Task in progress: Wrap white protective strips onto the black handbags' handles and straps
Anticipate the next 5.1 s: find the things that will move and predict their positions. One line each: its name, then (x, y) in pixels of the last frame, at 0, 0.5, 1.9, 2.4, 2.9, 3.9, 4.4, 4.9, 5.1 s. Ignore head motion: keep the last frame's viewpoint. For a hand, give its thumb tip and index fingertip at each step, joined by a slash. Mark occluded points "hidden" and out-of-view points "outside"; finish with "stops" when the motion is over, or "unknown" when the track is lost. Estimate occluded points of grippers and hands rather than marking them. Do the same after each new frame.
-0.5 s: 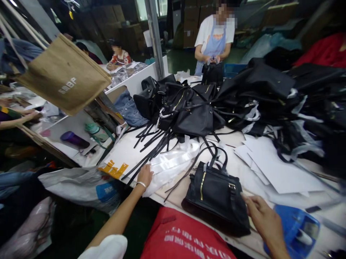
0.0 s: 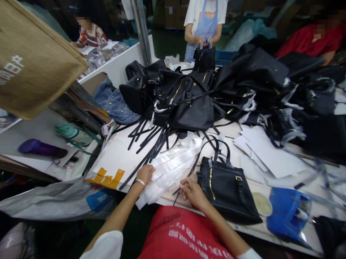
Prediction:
translucent white protective strip: (168, 163) (166, 177) (156, 164) (153, 162) (159, 166) (166, 171) (159, 172) stops
left hand: (154, 169)/(153, 172) (167, 180)/(167, 176) (157, 160)/(158, 161) (154, 159)/(156, 160) (158, 161)/(160, 162) (172, 174)/(173, 172) (166, 172)/(166, 173) stops
right hand: (181, 185)/(182, 186) (167, 178)/(170, 180) (148, 200)/(147, 197) (148, 197)/(150, 197) (160, 180)/(164, 183) (175, 172)/(178, 178) (176, 189)/(180, 188) (183, 191)/(182, 188) (182, 185)/(179, 183)

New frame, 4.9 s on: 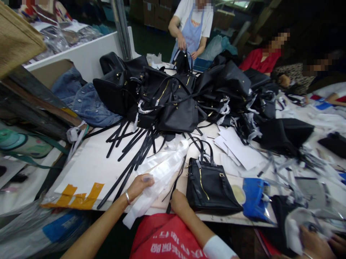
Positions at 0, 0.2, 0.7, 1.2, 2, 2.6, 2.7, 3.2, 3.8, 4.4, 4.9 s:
translucent white protective strip: (146, 183) (147, 183) (147, 185) (151, 184) (158, 188) (161, 188) (162, 189) (167, 188) (167, 182) (168, 186) (169, 187)
left hand: (154, 182)/(154, 183) (155, 182)/(154, 183) (156, 183)/(155, 184) (160, 185)/(159, 185) (164, 190)/(165, 186) (168, 189)/(166, 189) (170, 189)/(167, 190) (174, 187)/(170, 188) (168, 178)/(167, 180) (171, 181)/(168, 184) (171, 186)/(168, 189)
right hand: (174, 197)/(173, 193) (173, 191)/(169, 189) (175, 186)/(173, 185) (178, 184)/(176, 184) (175, 189)/(174, 187) (183, 183)/(182, 182) (182, 184)/(181, 184) (182, 184)/(180, 185) (173, 176)/(172, 172) (173, 177)/(175, 184) (173, 182)/(172, 181)

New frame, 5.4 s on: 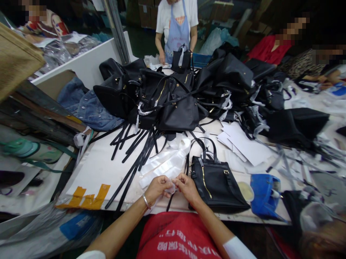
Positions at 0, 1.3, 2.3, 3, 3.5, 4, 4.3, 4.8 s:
left hand: (173, 183)/(170, 185) (175, 188)/(174, 184) (171, 186)/(171, 188) (169, 185)/(168, 188) (173, 189)/(174, 184) (168, 185)/(169, 187) (164, 184)/(166, 184) (159, 182)/(162, 183)
right hand: (174, 180)/(177, 184) (175, 181)/(180, 187) (177, 188)/(179, 193) (176, 191)/(177, 190) (174, 187)/(177, 190) (175, 189)/(176, 194) (175, 204)/(170, 201) (176, 199)/(175, 198)

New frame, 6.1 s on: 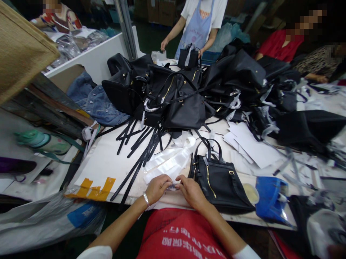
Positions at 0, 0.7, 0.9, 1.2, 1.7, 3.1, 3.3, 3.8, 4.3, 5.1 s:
small black handbag with gold zipper and long straps: (221, 185) (221, 184) (223, 184) (223, 182) (223, 183) (222, 183) (222, 182) (220, 183) (235, 192) outside
translucent white protective strip: (172, 186) (173, 184) (174, 182) (175, 182) (174, 184) (173, 185) (172, 186) (173, 187) (184, 202) outside
left hand: (171, 182)/(173, 186) (173, 187)/(172, 181) (175, 185)/(175, 178) (178, 186)/(177, 181) (175, 180)/(173, 183) (173, 183)/(172, 186) (174, 184)/(172, 187) (180, 182)/(181, 184) (192, 194)/(188, 193) outside
right hand: (179, 185)/(177, 182) (180, 185)/(177, 180) (183, 183)/(179, 178) (182, 183)/(178, 179) (182, 182)/(181, 178) (186, 186)/(183, 182) (183, 181)/(182, 181) (189, 182)/(187, 180) (197, 194)/(193, 190) (303, 237)/(269, 214)

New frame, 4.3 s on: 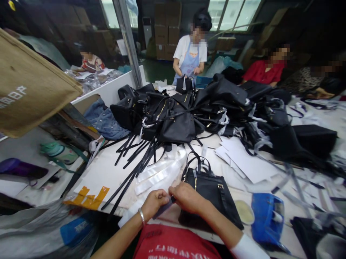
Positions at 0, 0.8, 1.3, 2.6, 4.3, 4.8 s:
small black handbag with gold zipper and long straps: (210, 199) (252, 232) (230, 212) (229, 198) (223, 194) (220, 203)
translucent white protective strip: (163, 207) (181, 243) (175, 204) (188, 204) (173, 232) (179, 217)
left hand: (170, 199)/(168, 199) (176, 248)/(181, 252) (176, 198)/(175, 203) (188, 197)/(186, 205) (170, 253)/(165, 230) (181, 213)/(180, 224)
right hand: (175, 200)/(173, 196) (221, 215)/(206, 201) (207, 193)/(201, 191) (203, 201)/(199, 198) (199, 214)/(198, 211) (199, 203)/(196, 198)

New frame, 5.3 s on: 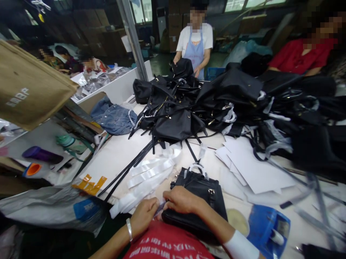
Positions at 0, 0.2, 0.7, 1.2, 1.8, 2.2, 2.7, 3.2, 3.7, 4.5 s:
small black handbag with gold zipper and long straps: (197, 204) (198, 202) (199, 199) (200, 197) (202, 195) stops
translucent white protective strip: (158, 209) (159, 201) (176, 183) (183, 176) (189, 170) (193, 169) (192, 168) (192, 168) (194, 168) (200, 168)
left hand: (161, 200)/(160, 215) (160, 194)/(159, 209) (175, 181)/(173, 190) (182, 175)/(180, 182) (190, 170)/(186, 175) (192, 171)/(189, 175) (190, 170)/(187, 174) (191, 171)/(188, 173) (193, 173)/(192, 174) (200, 174)/(199, 174)
right hand: (168, 207)/(168, 200) (175, 192)/(176, 191) (183, 183)/(183, 185) (188, 177)/(187, 178) (199, 175)/(194, 166) (200, 167)/(198, 161) (198, 166)/(196, 163) (196, 166)/(193, 171) (200, 168)/(197, 161) (207, 179)/(204, 166)

